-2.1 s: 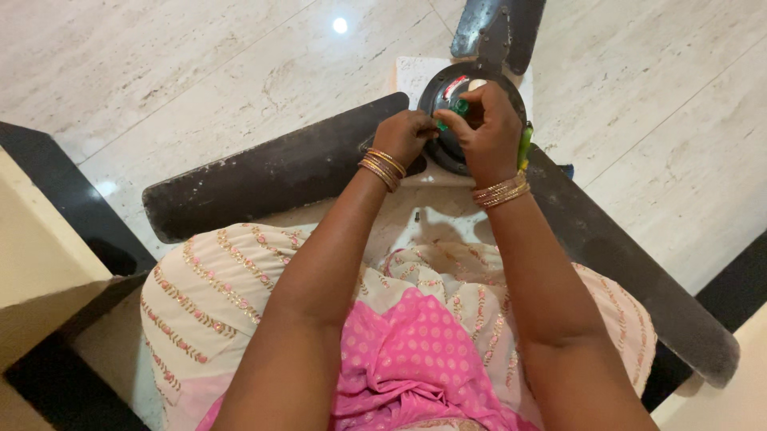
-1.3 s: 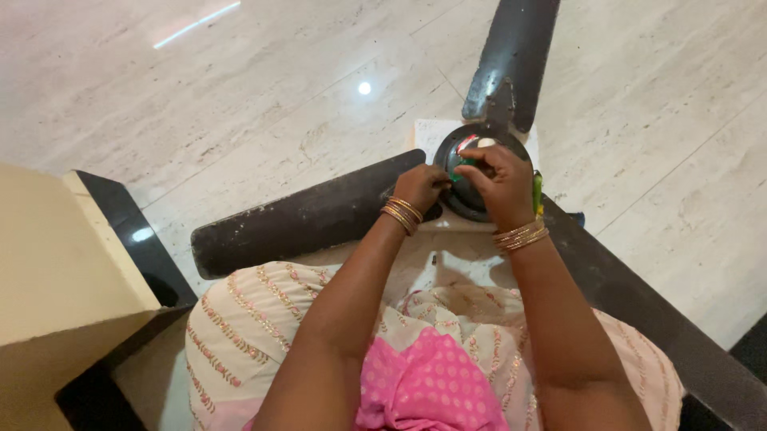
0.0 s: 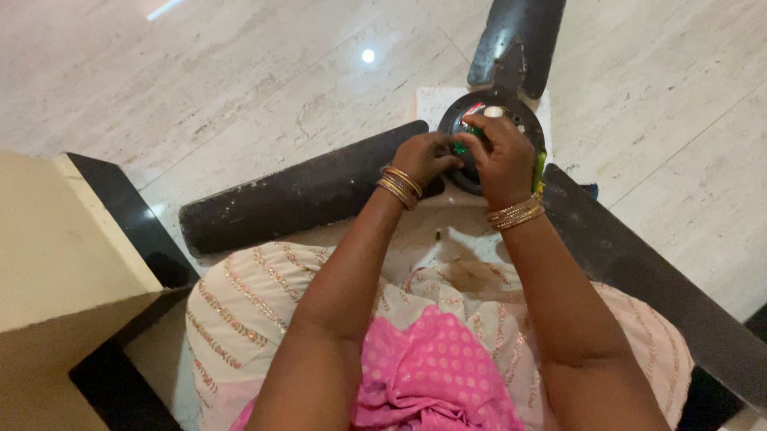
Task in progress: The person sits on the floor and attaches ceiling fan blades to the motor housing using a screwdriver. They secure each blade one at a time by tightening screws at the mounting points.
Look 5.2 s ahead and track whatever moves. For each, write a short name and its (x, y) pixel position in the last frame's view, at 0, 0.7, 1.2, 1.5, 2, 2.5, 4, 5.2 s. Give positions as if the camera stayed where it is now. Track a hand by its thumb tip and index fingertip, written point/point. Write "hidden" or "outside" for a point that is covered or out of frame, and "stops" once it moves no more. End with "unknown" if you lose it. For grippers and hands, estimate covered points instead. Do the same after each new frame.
green-handled screwdriver: (463, 145) (466, 128) (462, 132) (459, 135) (468, 132) (464, 132) stops
chipped black fan blade: (304, 192) (297, 185) (289, 186) (288, 188) (282, 186) (279, 184) (268, 182) (284, 175)
left hand: (458, 165)/(454, 147) (461, 147)/(462, 131) (460, 149)/(463, 130) (465, 149)/(462, 133) (464, 153)/(468, 134) (463, 153)/(466, 135) (460, 158)/(465, 137) (463, 153)/(461, 137)

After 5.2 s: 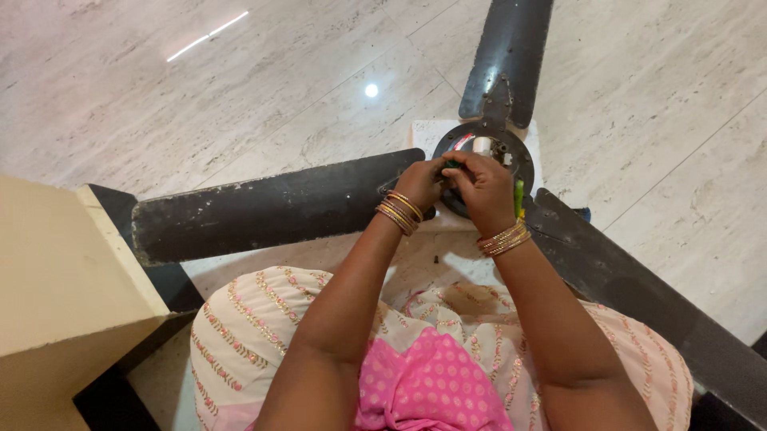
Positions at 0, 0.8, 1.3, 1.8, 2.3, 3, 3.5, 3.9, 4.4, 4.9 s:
green-handled screwdriver: (451, 168) (449, 196) (394, 237) (418, 224) (419, 223) (413, 215) (412, 215) (399, 187) (399, 178) (411, 189)
black ceiling fan: (483, 169) (483, 169) (483, 169) (483, 169) (483, 169) (483, 169) (483, 169) (483, 169) (483, 169) (499, 172)
chipped black fan blade: (280, 208) (284, 245) (287, 350) (287, 350) (287, 350) (287, 350) (287, 350) (264, 307) (234, 279) (238, 268)
left hand: (455, 182)/(452, 167) (456, 201)/(461, 184) (428, 244)/(422, 227) (444, 235)/(439, 221) (438, 233)/(429, 220) (428, 228)/(420, 215) (427, 230)/(415, 218) (411, 204)/(400, 192) (412, 194)/(399, 183) (410, 211)/(399, 196)
right hand: (449, 170)/(448, 155) (473, 239)/(498, 209) (428, 298)/(422, 287) (433, 274)/(434, 267) (433, 285)/(435, 273) (454, 246)/(451, 248) (455, 226)/(452, 222) (487, 213)/(482, 201) (466, 175)/(464, 170) (469, 203)/(464, 187)

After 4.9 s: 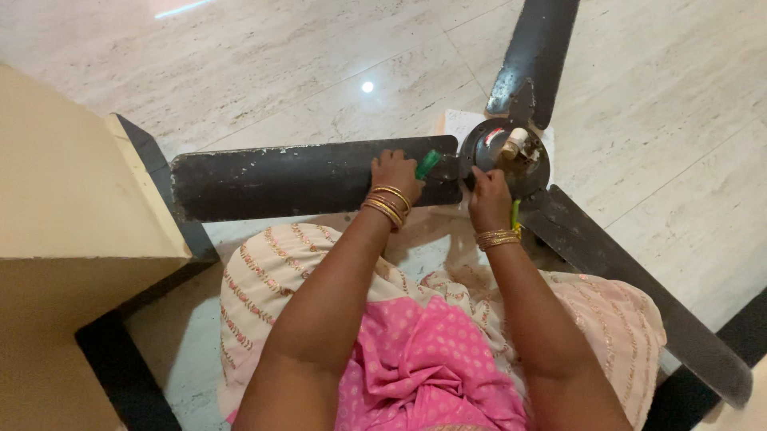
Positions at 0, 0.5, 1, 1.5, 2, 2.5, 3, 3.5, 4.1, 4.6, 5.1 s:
green-handled screwdriver: (425, 166) (377, 147) (377, 150) (378, 151) (382, 153) (382, 152) (383, 148) (431, 142) (487, 152) stops
chipped black fan blade: (316, 180) (324, 191) (330, 200) (328, 201) (318, 197) (313, 198) (312, 198) (313, 199) (351, 174) (339, 169) (339, 170)
left hand: (422, 186)/(413, 171) (378, 158)/(365, 161) (373, 162)/(364, 166) (373, 164)/(366, 169) (376, 168)/(370, 170) (376, 168)/(371, 172) (380, 166)/(372, 169) (431, 155)/(422, 148) (461, 178)/(455, 148) (450, 175)/(448, 166) (449, 172)/(450, 167)
right hand: (476, 185)/(474, 170) (456, 208)/(458, 177) (457, 207)/(458, 176) (481, 177)/(483, 168) (478, 157)/(473, 157) (475, 158)/(473, 159) (472, 161)/(473, 159) (482, 161)/(488, 143) (499, 155)/(507, 138) (493, 150)/(500, 134) (490, 153)/(499, 136)

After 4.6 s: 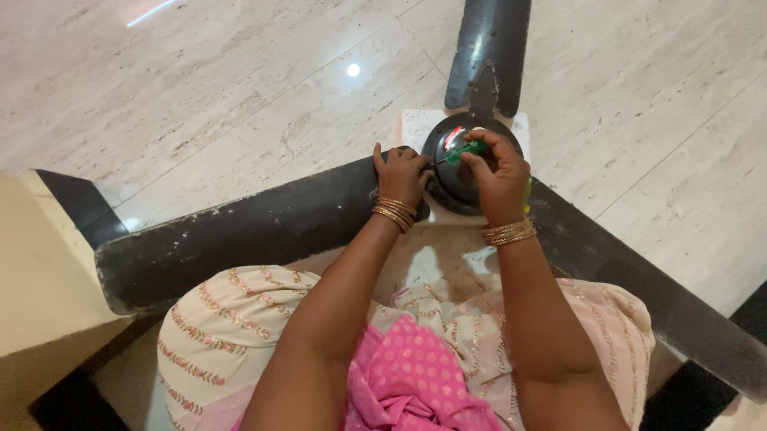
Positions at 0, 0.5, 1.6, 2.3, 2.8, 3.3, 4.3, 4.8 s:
chipped black fan blade: (261, 230) (262, 233) (285, 223) (283, 225) stops
left hand: (431, 174)/(428, 165) (430, 171)/(430, 165) (437, 171)/(440, 164) (440, 174)/(438, 169) (442, 176)/(440, 171) (439, 176)/(437, 171) (443, 172)/(444, 157) (440, 184)/(445, 159)
right hand: (466, 154)/(471, 135) (463, 157)/(470, 138) (449, 155)/(461, 140) (437, 165)/(451, 151) (454, 159)/(456, 145) (444, 164)/(458, 151) (450, 163)/(454, 145) (454, 162)/(464, 150)

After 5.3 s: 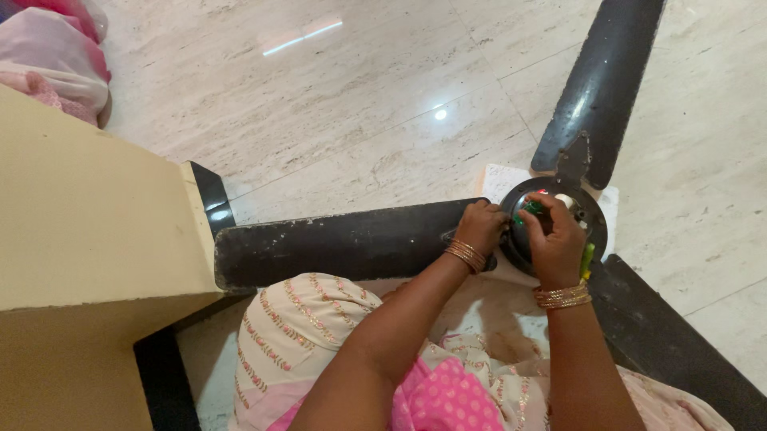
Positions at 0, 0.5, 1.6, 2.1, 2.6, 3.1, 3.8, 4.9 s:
green-handled screwdriver: (525, 213) (531, 211) (549, 209) stops
chipped black fan blade: (352, 245) (355, 245) (348, 247) (350, 248) (349, 246) (349, 246) (333, 257) (331, 256)
right hand: (521, 211)/(532, 197) (532, 209)/(544, 196) (556, 205)/(570, 192) (569, 204)/(584, 191) (570, 204)/(584, 191) (570, 201)/(583, 189) (557, 201)/(569, 189) (562, 200)/(573, 188)

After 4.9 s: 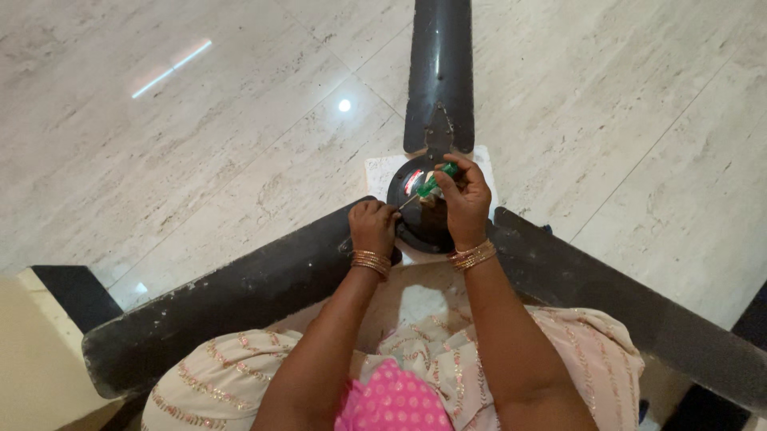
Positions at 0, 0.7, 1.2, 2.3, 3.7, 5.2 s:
green-handled screwdriver: (429, 184) (430, 187) (435, 178) (460, 196) hidden hidden
black ceiling fan: (435, 204) (435, 204) (435, 204) (435, 204) (423, 198) (421, 197)
chipped black fan blade: (240, 297) (240, 297) (223, 293) (218, 291) (226, 292) (228, 291)
left hand: (399, 213)/(394, 210) (398, 213)/(394, 212) (378, 194)/(375, 192) (358, 191)/(353, 193) (355, 188)/(351, 187) (356, 187)/(351, 187)
right hand: (439, 174)/(446, 159) (443, 174)/(450, 159) (463, 161)/(469, 146) (475, 164)/(471, 148) (419, 199)/(437, 161) (417, 250)/(456, 197)

